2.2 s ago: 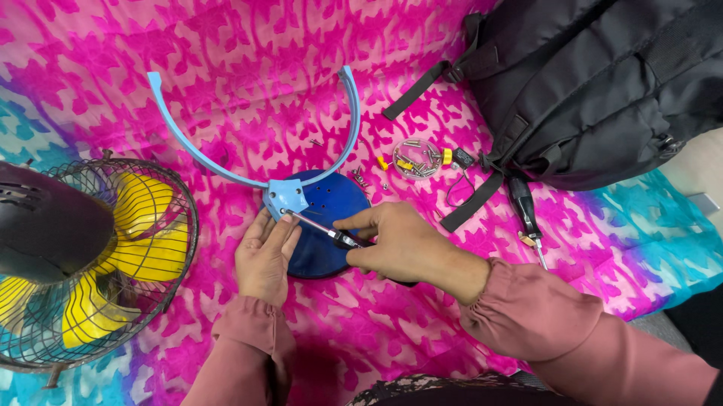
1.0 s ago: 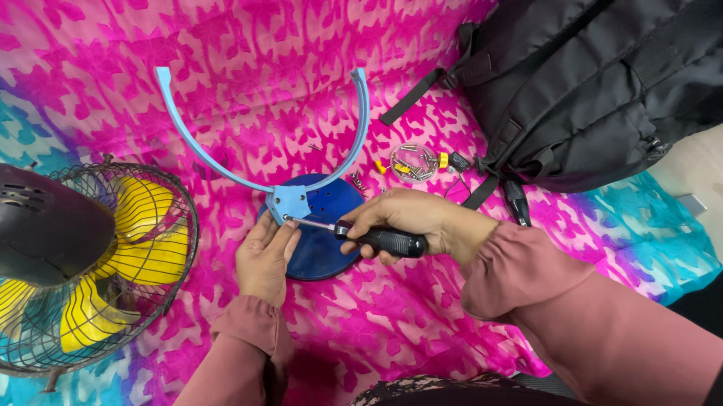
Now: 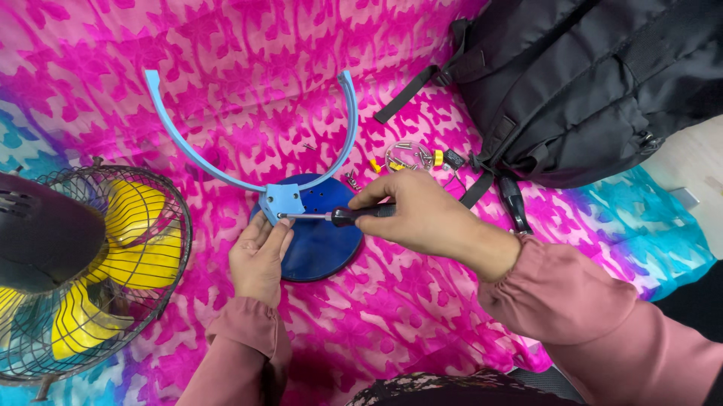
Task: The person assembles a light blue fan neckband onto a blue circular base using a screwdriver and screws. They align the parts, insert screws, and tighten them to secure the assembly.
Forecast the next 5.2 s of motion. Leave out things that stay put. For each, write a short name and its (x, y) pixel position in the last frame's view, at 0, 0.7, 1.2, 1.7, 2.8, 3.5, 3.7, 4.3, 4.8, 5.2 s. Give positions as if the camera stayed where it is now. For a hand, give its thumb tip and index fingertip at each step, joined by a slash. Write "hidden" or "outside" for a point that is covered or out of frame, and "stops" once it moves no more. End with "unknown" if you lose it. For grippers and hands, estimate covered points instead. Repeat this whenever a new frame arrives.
light blue U-shaped fan neckband: (282, 200) (282, 199) (281, 200) (285, 200) (282, 200) (279, 198) (278, 200) (277, 198) (271, 174) (273, 160)
black-handled screwdriver: (343, 217) (342, 210) (341, 223) (343, 224) (339, 222) (333, 226) (331, 215) (340, 212) (344, 212) (337, 187)
left hand: (285, 222)/(274, 203) (284, 220)/(276, 203) (284, 222)/(275, 203) (287, 223)/(279, 203) (285, 224)/(275, 203) (282, 222)/(271, 201) (281, 223)/(270, 202) (280, 221)/(268, 202) (260, 193)/(258, 185) (266, 173)/(250, 168)
right hand: (361, 224)/(352, 207) (365, 225)/(350, 195) (360, 233)/(350, 218) (362, 243)/(365, 222) (359, 240)/(349, 210) (353, 251)/(353, 212) (352, 215)/(360, 213) (374, 227)/(362, 195) (387, 244)/(354, 201) (378, 222)/(355, 180)

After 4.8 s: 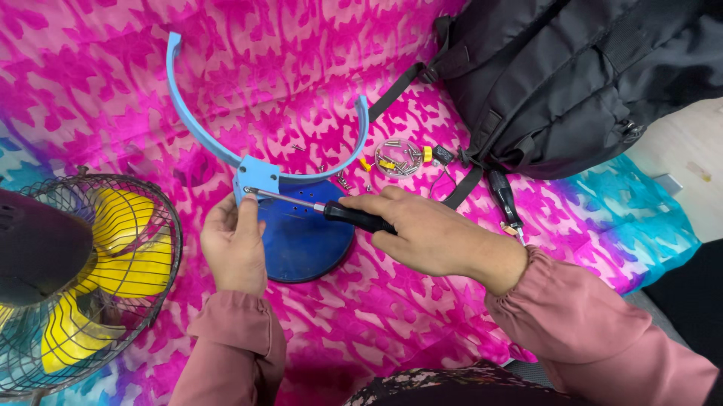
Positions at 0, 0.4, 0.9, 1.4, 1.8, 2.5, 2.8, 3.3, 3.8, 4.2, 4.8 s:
light blue U-shaped fan neckband: (258, 178) (258, 163) (236, 136) (305, 161) (312, 160) (223, 124) (227, 171) (264, 195) (273, 204) stops
black-handled screwdriver: (332, 211) (324, 186) (332, 152) (369, 115) (377, 112) (385, 107) (327, 159) (309, 222) (308, 236) (310, 245) (309, 246)
left hand: (247, 197)/(245, 190) (252, 176)/(236, 173) (269, 155)/(214, 141) (327, 192)/(293, 116) (330, 189)/(309, 119) (240, 131)/(230, 110) (194, 176)/(228, 156) (267, 211)/(261, 196) (286, 218)/(274, 204) stops
right hand: (376, 240)/(342, 200) (367, 219)/(342, 179) (346, 198)/(356, 195) (357, 150)/(348, 154) (350, 155)/(353, 151) (374, 139)/(378, 155) (361, 196)/(347, 152) (336, 246)/(313, 211) (327, 258)/(310, 226) (327, 269)/(315, 236) (325, 262)/(313, 237)

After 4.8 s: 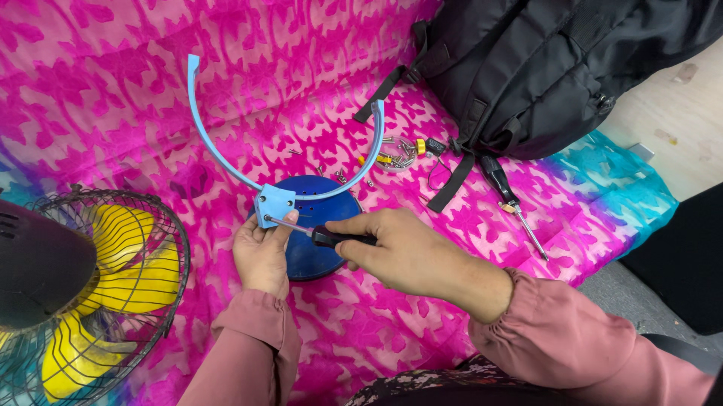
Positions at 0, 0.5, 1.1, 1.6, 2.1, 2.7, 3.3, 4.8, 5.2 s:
black-handled screwdriver: (323, 236) (337, 232) (338, 225) (334, 228) (320, 230) (316, 223) (315, 220) (319, 240) (313, 228)
left hand: (294, 214)/(273, 203) (293, 215)/(274, 204) (291, 215)/(275, 203) (292, 215)/(272, 203) (295, 215)/(278, 203) (293, 215)/(278, 204) (291, 215)/(278, 205) (289, 212)/(259, 207) (289, 212)/(259, 208)
right hand: (341, 248)/(325, 228) (364, 230)/(340, 224) (364, 240)/(344, 218) (359, 243)/(340, 219) (344, 253)/(325, 229) (331, 237)/(324, 207) (326, 234)/(331, 208) (327, 265)/(354, 233) (334, 225)/(333, 215)

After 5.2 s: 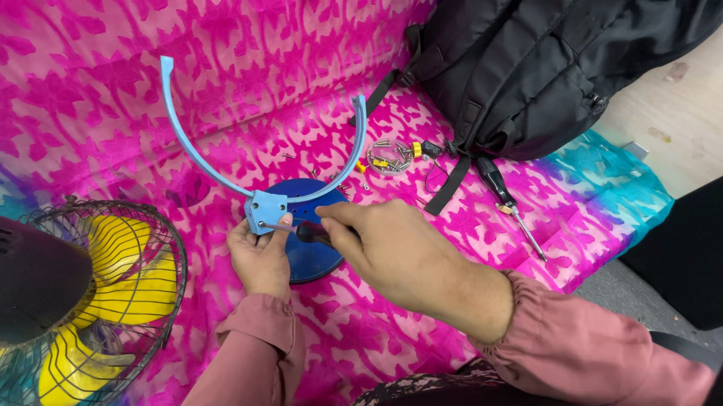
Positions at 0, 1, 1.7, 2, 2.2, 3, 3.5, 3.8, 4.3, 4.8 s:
black-handled screwdriver: (308, 233) (316, 238) (319, 241) (321, 242) (318, 244) (317, 240) (307, 242) (307, 245) (308, 257) (310, 248)
right hand: (329, 230)/(328, 221) (331, 268)/(331, 228) (331, 245)/(340, 239) (333, 265)/(345, 242) (339, 284)/(332, 236) (343, 264)/(339, 238) (325, 261)/(324, 240) (324, 273)/(325, 240) (307, 266)/(311, 279) (334, 276)/(329, 245)

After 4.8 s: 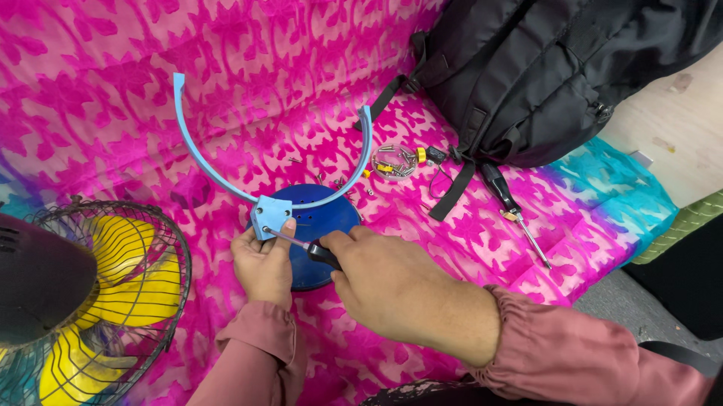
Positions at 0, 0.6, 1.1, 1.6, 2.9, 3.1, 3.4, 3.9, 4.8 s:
right hand: (340, 280)/(335, 249) (321, 286)/(330, 270) (333, 275)/(340, 256) (336, 269)/(339, 242) (344, 280)/(333, 248) (341, 279)/(332, 250) (343, 274)/(340, 252) (345, 265)/(333, 229) (323, 273)/(330, 267)

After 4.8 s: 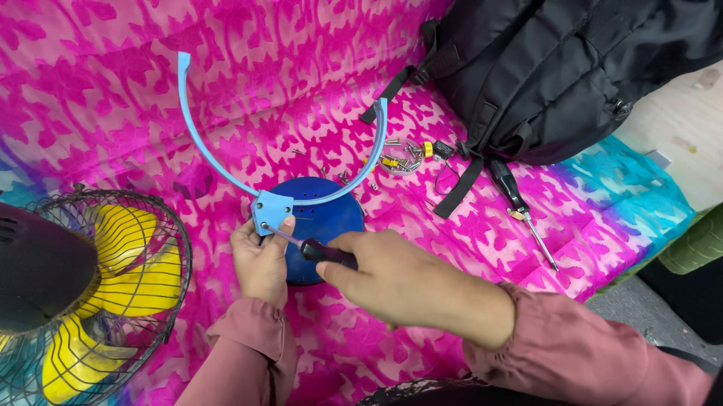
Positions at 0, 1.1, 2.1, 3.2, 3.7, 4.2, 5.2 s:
black-handled screwdriver: (314, 250) (324, 239) (322, 245) (323, 263) (333, 249) (337, 257) (343, 243)
left hand: (286, 220)/(262, 216) (290, 219)/(274, 211) (290, 222)/(263, 216) (291, 220)/(265, 207) (298, 222)/(267, 210) (296, 221)/(265, 211) (299, 220)/(269, 203)
right hand: (326, 271)/(333, 265) (342, 258)/(341, 231) (347, 276)/(347, 234) (331, 256)/(328, 276) (348, 274)/(351, 247) (350, 246)/(336, 268) (370, 230)/(353, 251)

